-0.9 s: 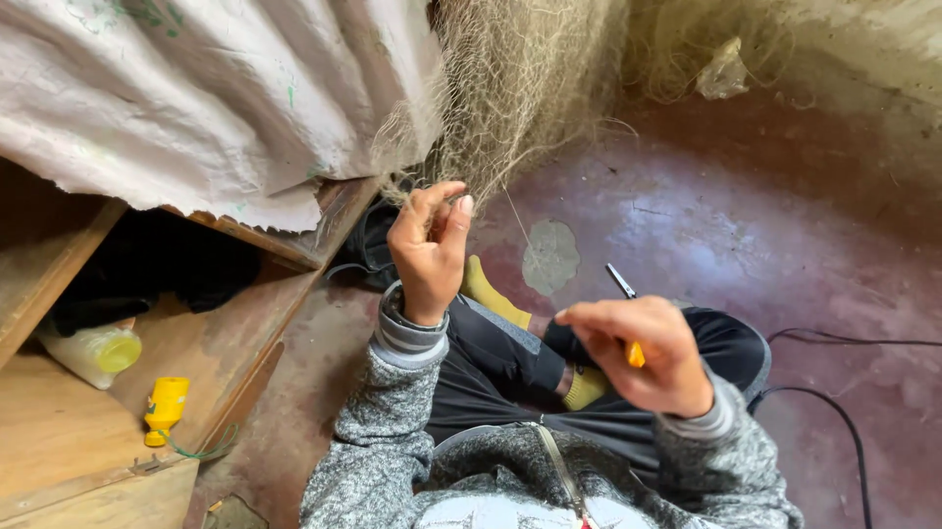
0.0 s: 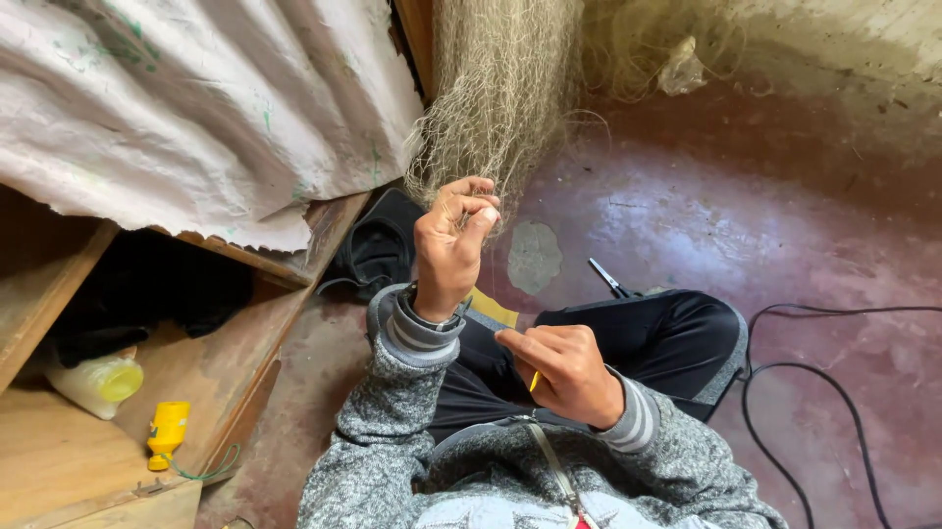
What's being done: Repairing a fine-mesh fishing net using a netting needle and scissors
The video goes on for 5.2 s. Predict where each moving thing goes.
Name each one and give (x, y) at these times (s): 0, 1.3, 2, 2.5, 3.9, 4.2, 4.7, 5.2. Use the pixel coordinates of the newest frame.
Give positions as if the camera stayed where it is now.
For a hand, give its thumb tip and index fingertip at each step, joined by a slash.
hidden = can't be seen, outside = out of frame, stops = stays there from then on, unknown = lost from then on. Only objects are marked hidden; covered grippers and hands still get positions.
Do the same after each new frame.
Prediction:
orange netting needle: (536, 379) (539, 235) (538, 238) (525, 229) (566, 222) (557, 217) (550, 216) (552, 222)
left hand: (492, 209)/(498, 219) (463, 214)/(474, 223) (466, 227)/(479, 229) (451, 227)/(463, 236) (504, 214)/(503, 194) (502, 218)/(502, 203) (500, 210)/(503, 201) (500, 208)/(506, 204)
right hand: (526, 344)/(500, 344) (498, 220)/(492, 218) (494, 213)/(490, 188) (486, 212)/(479, 209) (508, 211)/(507, 213) (505, 212)/(502, 215) (501, 215)/(502, 220) (499, 220)/(503, 224)

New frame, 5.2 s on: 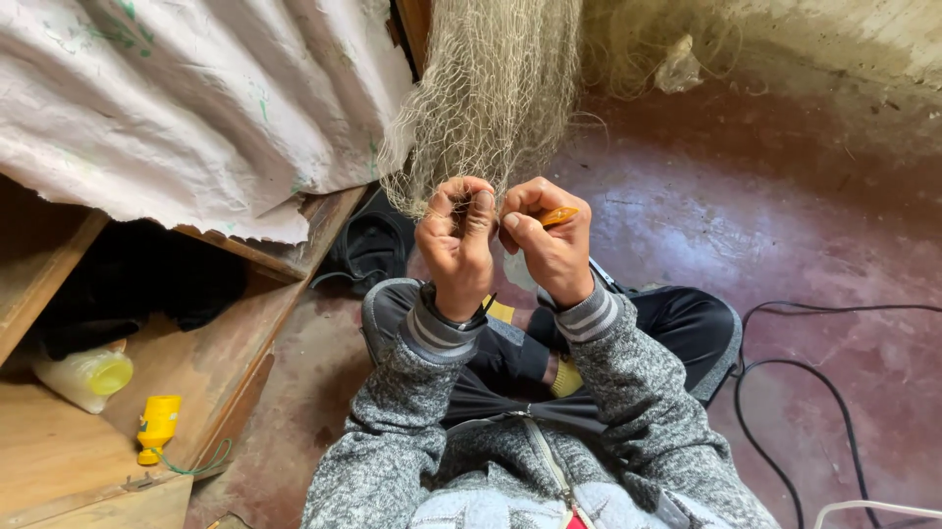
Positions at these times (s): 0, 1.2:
left hand: (503, 201)/(509, 197) (468, 199)/(478, 210)

